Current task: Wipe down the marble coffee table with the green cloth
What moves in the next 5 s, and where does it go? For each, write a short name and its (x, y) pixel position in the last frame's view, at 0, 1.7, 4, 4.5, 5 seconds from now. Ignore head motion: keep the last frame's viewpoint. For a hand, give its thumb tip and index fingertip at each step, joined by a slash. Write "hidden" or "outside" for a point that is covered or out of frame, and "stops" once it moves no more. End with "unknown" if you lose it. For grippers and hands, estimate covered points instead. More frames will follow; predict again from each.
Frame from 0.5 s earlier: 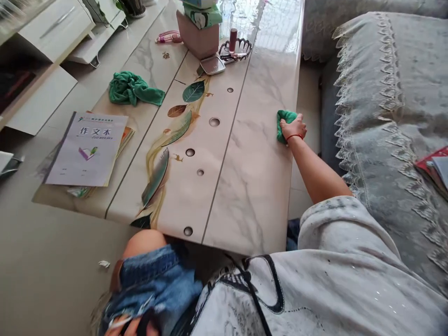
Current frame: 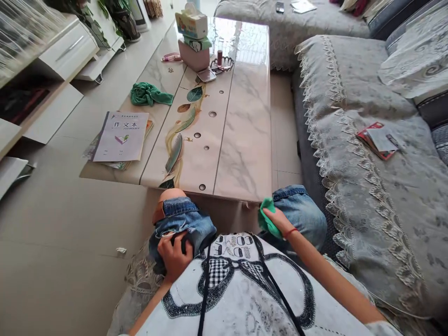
green cleaning cloth: (268, 217) (193, 118) (225, 123) (224, 139) (237, 113)
right hand: (261, 207)/(263, 210) (189, 128)/(184, 121) (251, 117)/(250, 112) (214, 150)/(210, 142) (219, 105)/(225, 103)

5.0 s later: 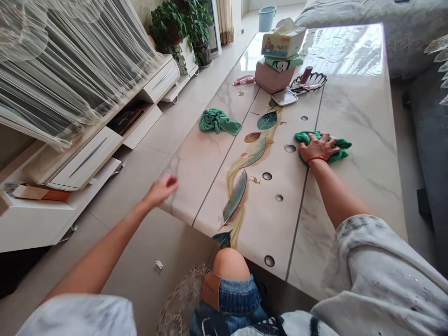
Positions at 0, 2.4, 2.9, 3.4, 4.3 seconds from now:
green cleaning cloth: (323, 147) (231, 130) (249, 144) (319, 170) (216, 166)
right hand: (301, 136)/(308, 134) (231, 141)/(229, 133) (204, 147)/(209, 143) (309, 184)/(309, 174) (222, 177)/(214, 173)

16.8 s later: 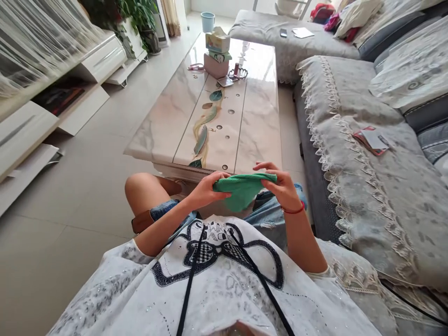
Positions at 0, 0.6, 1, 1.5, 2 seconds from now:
green cleaning cloth: (243, 189) (239, 161) (244, 144) (247, 153) (237, 147)
right hand: (256, 180)/(258, 184) (261, 117)/(265, 125) (267, 163)/(275, 164) (280, 167)/(282, 166) (246, 141)/(249, 142)

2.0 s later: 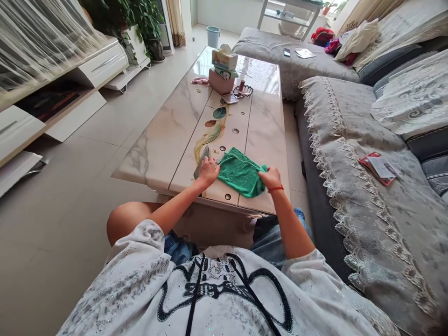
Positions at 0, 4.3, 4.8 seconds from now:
green cleaning cloth: (242, 173) (192, 110) (192, 132)
right hand: (251, 166)/(254, 166) (189, 115)/(186, 109) (197, 136)/(191, 131)

